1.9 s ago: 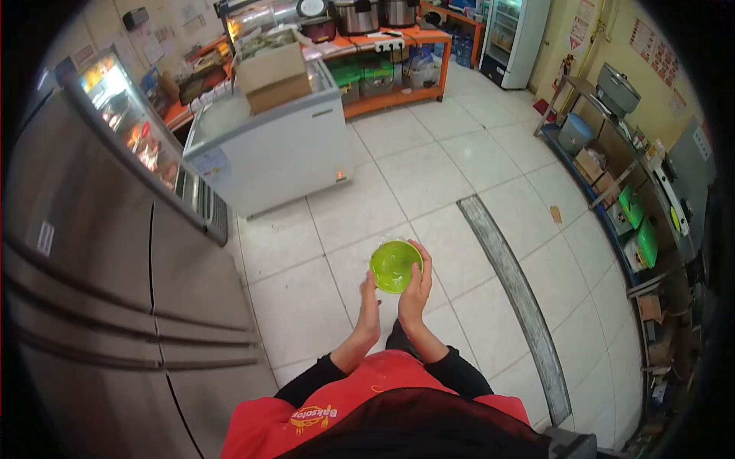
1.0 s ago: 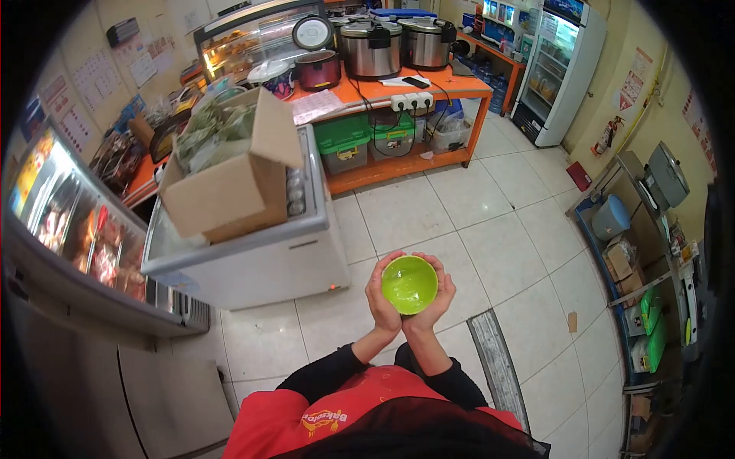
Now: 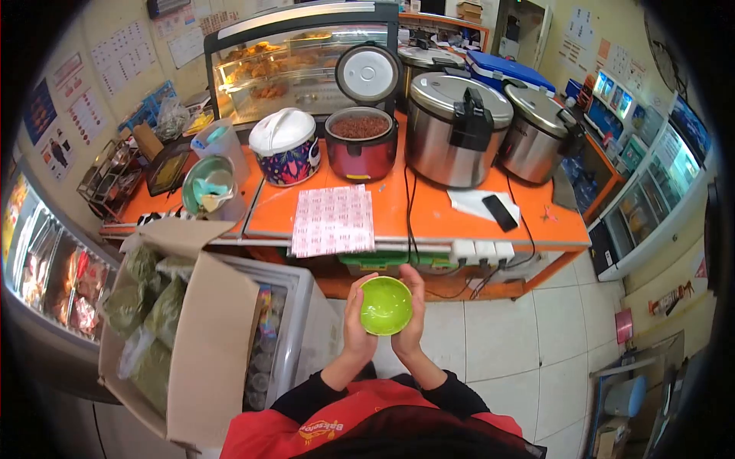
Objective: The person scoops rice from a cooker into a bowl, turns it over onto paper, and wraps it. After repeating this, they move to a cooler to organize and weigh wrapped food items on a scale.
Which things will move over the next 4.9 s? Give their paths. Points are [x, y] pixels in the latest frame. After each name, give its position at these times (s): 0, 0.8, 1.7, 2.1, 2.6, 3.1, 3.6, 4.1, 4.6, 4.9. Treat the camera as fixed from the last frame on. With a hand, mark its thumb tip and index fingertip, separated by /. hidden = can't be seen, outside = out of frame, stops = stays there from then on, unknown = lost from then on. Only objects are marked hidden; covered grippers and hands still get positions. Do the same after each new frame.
small green bowl: [385, 306] [339, 209] [294, 221] [294, 214] stops
steel bowl holding scoops: [209, 185] [209, 185] [205, 181] [195, 175] [169, 151] [177, 150] [206, 180] stops
white rice paddle: hidden hidden hidden hidden [201, 193] [199, 200] [239, 192] [243, 202] [306, 186] [367, 167]
left hand: [359, 291]/[372, 276] [323, 208]/[326, 203] [283, 215]/[288, 222] [285, 213]/[285, 215] [214, 195]/[211, 192] [198, 196]/[197, 198] [239, 208]/[237, 207] [249, 213]/[248, 211] [303, 205]/[297, 202] [303, 218]/[282, 204]
right hand: [414, 294]/[407, 268] [338, 197]/[329, 200] [225, 161]/[228, 155] [215, 149]/[216, 150] [195, 130]/[196, 132] [203, 129]/[204, 131] [224, 163]/[226, 162] [225, 168]/[231, 167] [294, 192]/[288, 200] [362, 181]/[359, 186]

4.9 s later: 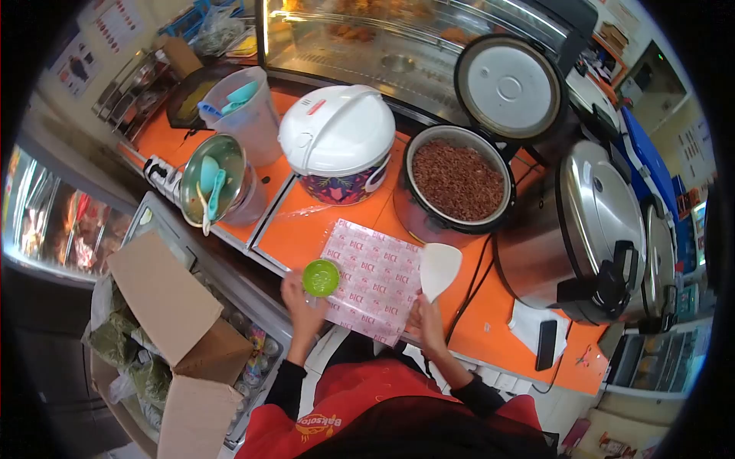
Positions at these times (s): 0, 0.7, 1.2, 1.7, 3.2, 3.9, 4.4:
small green bowl: [322, 278] [362, 247] [369, 227] [364, 185] [447, 143] [412, 128] [348, 174]
white rice paddle: [438, 273] [466, 180] [458, 178] [451, 191] [486, 145] [473, 183] [430, 161]
left hand: [324, 296]/[300, 271] [338, 219]/[377, 229] [341, 202]/[378, 209] [347, 167]/[360, 158] [444, 122]/[448, 135] [395, 114]/[411, 115] [321, 160]/[351, 157]
right hand: [420, 296]/[414, 296] [472, 196]/[475, 200] [471, 185]/[474, 183] [474, 192]/[469, 185] [502, 177]/[507, 164] [494, 190]/[502, 196] [442, 165]/[449, 167]

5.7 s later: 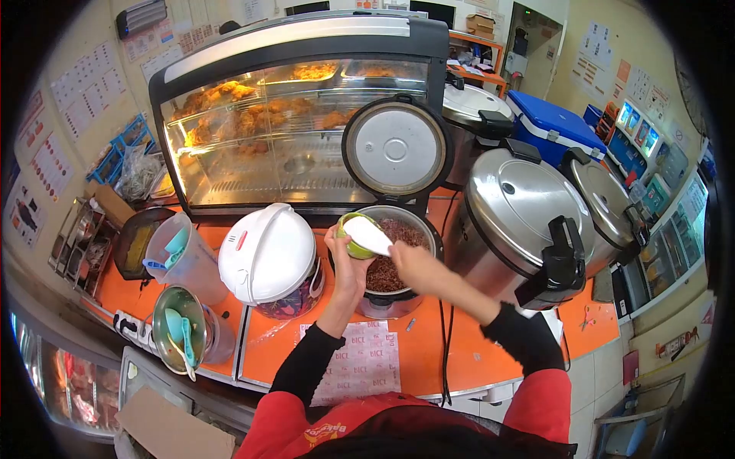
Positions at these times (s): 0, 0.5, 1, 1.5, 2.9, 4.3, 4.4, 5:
small green bowl: [357, 235] [332, 243] [374, 352] [354, 359] [377, 229] stops
white rice paddle: [371, 238] [394, 221] [389, 249] stops
pink printed wrapping paper: [361, 361] [361, 361] [361, 361] [361, 361] [351, 373] [350, 367] [350, 366] [344, 368]
left hand: [347, 235]/[343, 224] [309, 257]/[313, 235] [335, 378]/[314, 361] [353, 387]/[319, 361] [338, 407]/[336, 404] [322, 365]/[321, 356] [319, 366]/[319, 358] [367, 393]/[366, 376]
right hand: [393, 249]/[399, 255] [407, 234]/[410, 216] [398, 346]/[357, 344] [350, 375]/[341, 351] [387, 395]/[382, 388] [375, 349]/[371, 327] [368, 342]/[362, 323] [369, 366]/[362, 360]

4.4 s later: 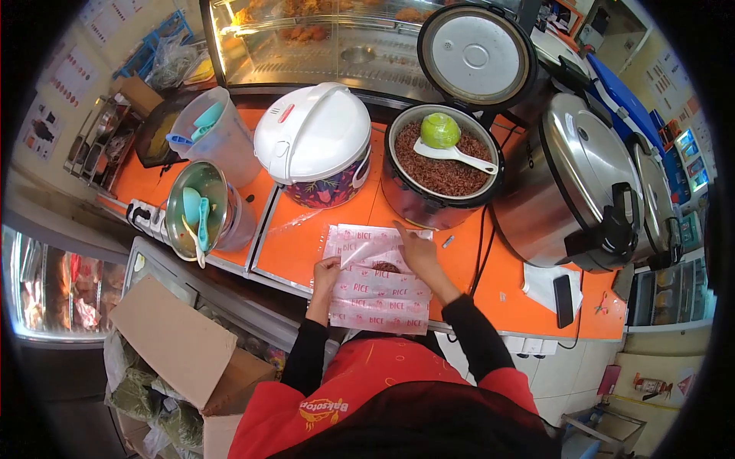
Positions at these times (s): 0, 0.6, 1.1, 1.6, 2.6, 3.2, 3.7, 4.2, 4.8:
pink printed wrapping paper: [377, 273] [373, 273] [382, 282] [381, 284] [386, 281] [441, 277] [525, 295] [541, 290] [515, 275]
black smartphone: [563, 301] [563, 301] [563, 301] [563, 301] [563, 301] [563, 301] [566, 296] [576, 294] [578, 297]
left hand: [342, 267]/[344, 258] [389, 306]/[393, 286] [361, 286]/[365, 278] [360, 296]/[364, 288] [385, 299]/[372, 262] [440, 282]/[440, 273] [530, 295]/[525, 288] [551, 293]/[534, 284] [526, 288]/[515, 267]
right hand: [402, 249]/[401, 228] [401, 276]/[396, 267] [408, 296]/[405, 292] [408, 299]/[408, 294] [392, 298]/[405, 266] [450, 283]/[451, 263] [554, 307]/[574, 289] [569, 307]/[584, 290] [573, 307]/[589, 293]

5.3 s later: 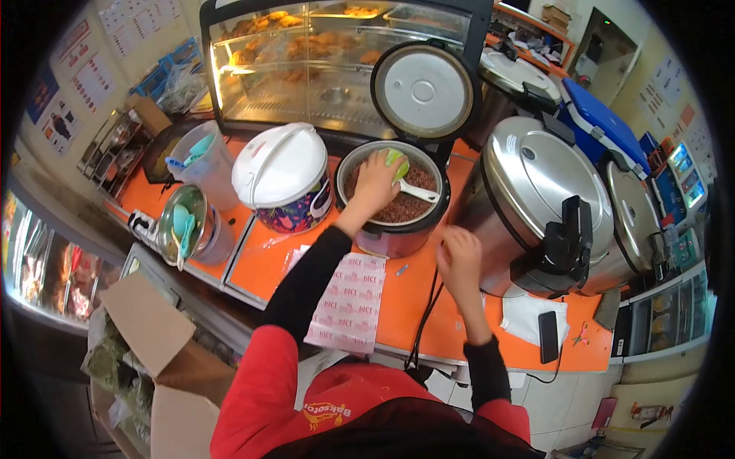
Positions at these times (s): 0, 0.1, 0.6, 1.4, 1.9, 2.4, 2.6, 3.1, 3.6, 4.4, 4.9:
small green bowl: [396, 163] [399, 164] [395, 161] [364, 249] [334, 275] [319, 298] [315, 301] stops
white rice paddle: [415, 190] [403, 186] [396, 186] [396, 162] [404, 193] stops
left hand: [397, 181]/[405, 158] [390, 176]/[406, 162] [376, 178]/[403, 146] [334, 249]/[349, 226] [315, 270]/[335, 266] [302, 292]/[308, 288] [298, 299]/[296, 294] [301, 321]/[291, 323] [314, 315]/[301, 321] stops
right hand: [440, 244]/[442, 236] [418, 208]/[415, 201] [411, 182]/[407, 176] [406, 170]/[410, 171] [412, 283]/[420, 278] [539, 339]/[561, 328] [539, 339]/[559, 329] [546, 352]/[559, 334] [549, 349]/[560, 335] [542, 356]/[561, 334] [538, 347]/[561, 337]

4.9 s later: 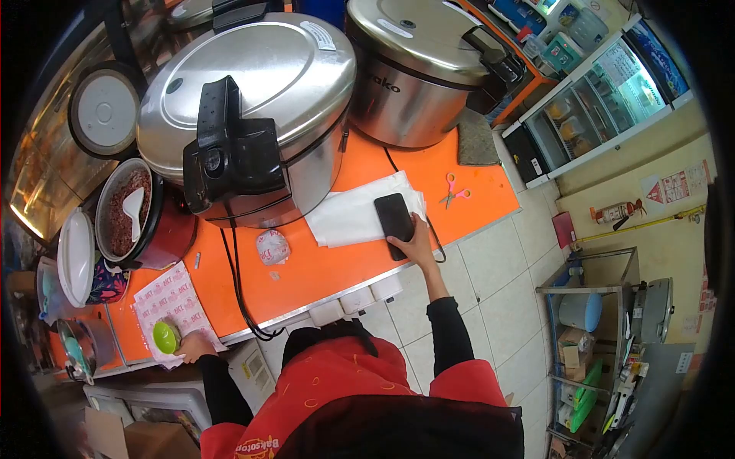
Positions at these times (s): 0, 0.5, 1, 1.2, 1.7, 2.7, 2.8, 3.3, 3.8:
small green bowl: [167, 336] [167, 336] [166, 337] [164, 336] [158, 327] [123, 297] [119, 298] [95, 309] [88, 216]
white rice paddle: [134, 209] [134, 209] [134, 209] [134, 209] [118, 189] [130, 203] [132, 206] [109, 203] [118, 191]
left hand: [180, 345]/[176, 353] [159, 356]/[165, 350] [164, 346]/[161, 337] [161, 343]/[164, 334] [145, 328]/[155, 316] [108, 286]/[119, 273] [105, 287]/[115, 274] [85, 314]/[93, 296] [94, 223]/[82, 206]
right hand: [389, 240]/[416, 212] [385, 236]/[411, 214] [375, 232]/[402, 220] [187, 269]/[181, 258] [124, 187]/[127, 180] [133, 207]/[139, 201] [136, 206]/[141, 202] [113, 198]/[116, 193] [120, 193]/[124, 183]

